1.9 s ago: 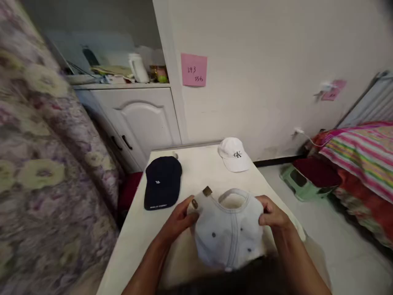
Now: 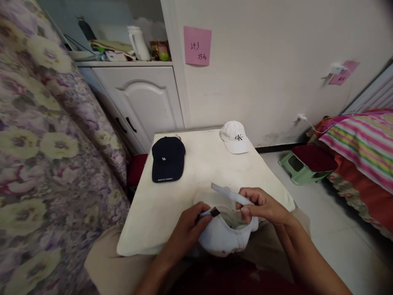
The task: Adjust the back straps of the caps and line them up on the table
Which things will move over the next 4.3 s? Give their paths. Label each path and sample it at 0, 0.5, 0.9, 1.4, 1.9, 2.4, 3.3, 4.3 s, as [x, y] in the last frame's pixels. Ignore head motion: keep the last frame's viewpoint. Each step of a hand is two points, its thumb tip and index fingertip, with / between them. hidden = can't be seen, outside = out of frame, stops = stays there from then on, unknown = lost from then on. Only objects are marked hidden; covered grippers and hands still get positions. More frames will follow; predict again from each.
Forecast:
light blue baseball cap: [223, 225] [226, 239] [220, 239] [217, 239] [219, 237] [219, 239] [222, 238] [225, 238]
left hand: [212, 215]/[212, 220] [212, 227]/[213, 227] [204, 230]/[203, 229] [203, 229]/[203, 230] [205, 228]/[205, 230] [205, 227]/[205, 229] [208, 227]/[207, 229] [213, 229]/[209, 229]
right hand: [241, 211]/[240, 210] [245, 193]/[237, 196] [230, 204]/[225, 212] [218, 223]/[220, 233] [216, 226]/[217, 234] [217, 227]/[219, 233] [220, 229]/[225, 235] [219, 223]/[220, 230]

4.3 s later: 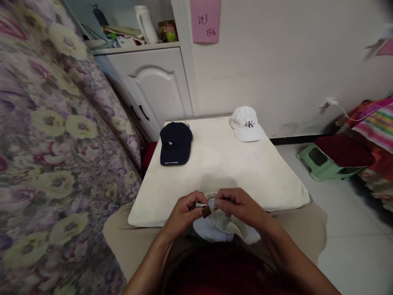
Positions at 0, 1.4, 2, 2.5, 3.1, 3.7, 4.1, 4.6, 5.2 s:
light blue baseball cap: [220, 219] [223, 221] [224, 223] stops
left hand: [208, 208]/[205, 208] [212, 207]/[209, 209] [214, 209]/[211, 212] [216, 211]/[212, 213] [217, 211]/[214, 216] [218, 214]/[216, 218] [221, 213]/[218, 219] [223, 218]/[219, 223] [221, 221]/[218, 225]
right hand: [214, 203]/[216, 211] [215, 211]/[217, 212] [217, 214]/[219, 213] [219, 213]/[221, 213] [222, 216]/[223, 218] [230, 211]/[234, 217] [230, 213]/[231, 219] [230, 220]/[233, 223] [234, 219]/[237, 225]

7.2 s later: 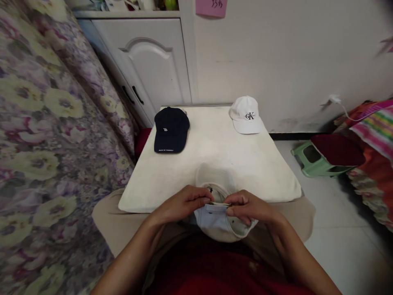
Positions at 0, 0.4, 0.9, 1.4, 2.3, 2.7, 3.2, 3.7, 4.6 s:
left hand: [212, 201]/[214, 208] [212, 201]/[214, 208] [208, 200]/[211, 206] [207, 191]/[204, 213] [221, 200]/[211, 208] [208, 203]/[215, 198] [213, 199]/[215, 201] [219, 206]/[219, 196] [221, 205]/[221, 195]
right hand: [226, 215]/[222, 215] [225, 213]/[223, 214] [224, 214]/[227, 216] [229, 211]/[231, 215] [223, 208]/[223, 206] [226, 203]/[225, 204] [222, 209]/[225, 202] [226, 201]/[228, 197] [225, 191]/[227, 200]

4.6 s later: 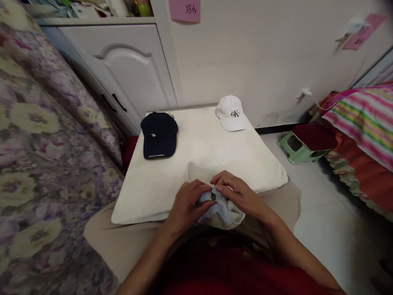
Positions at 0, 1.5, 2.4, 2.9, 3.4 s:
left hand: [216, 201]/[215, 191] [217, 201]/[216, 191] [214, 204]/[215, 192] [216, 203]/[216, 203] [220, 199]/[209, 209]
right hand: [218, 186]/[220, 195] [217, 193]/[219, 196] [221, 202]/[221, 201] [221, 202]/[221, 203] [229, 201]/[226, 202]

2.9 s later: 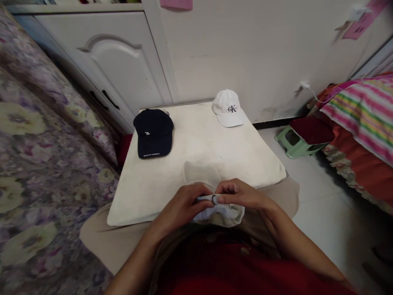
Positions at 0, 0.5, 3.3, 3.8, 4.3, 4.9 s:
light blue baseball cap: [214, 200] [215, 200] [207, 168] [209, 170] stops
left hand: [213, 202]/[213, 202] [217, 199]/[206, 209] [182, 155]/[184, 159] [188, 152]/[193, 150] stops
right hand: [218, 202]/[218, 202] [226, 201]/[223, 202] [230, 142]/[210, 145] [226, 140]/[211, 142] [222, 147]/[217, 147] [222, 146]/[215, 145]

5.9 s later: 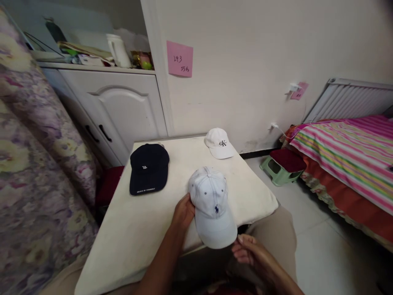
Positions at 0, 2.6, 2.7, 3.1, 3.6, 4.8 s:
light blue baseball cap: [212, 205] hidden hidden [189, 147] [189, 148] [192, 150]
left hand: [193, 192]/[196, 186] [187, 196]/[190, 196] [187, 196]/[190, 196] [187, 197]/[190, 197] [189, 197]/[191, 197] [137, 207]/[133, 200]

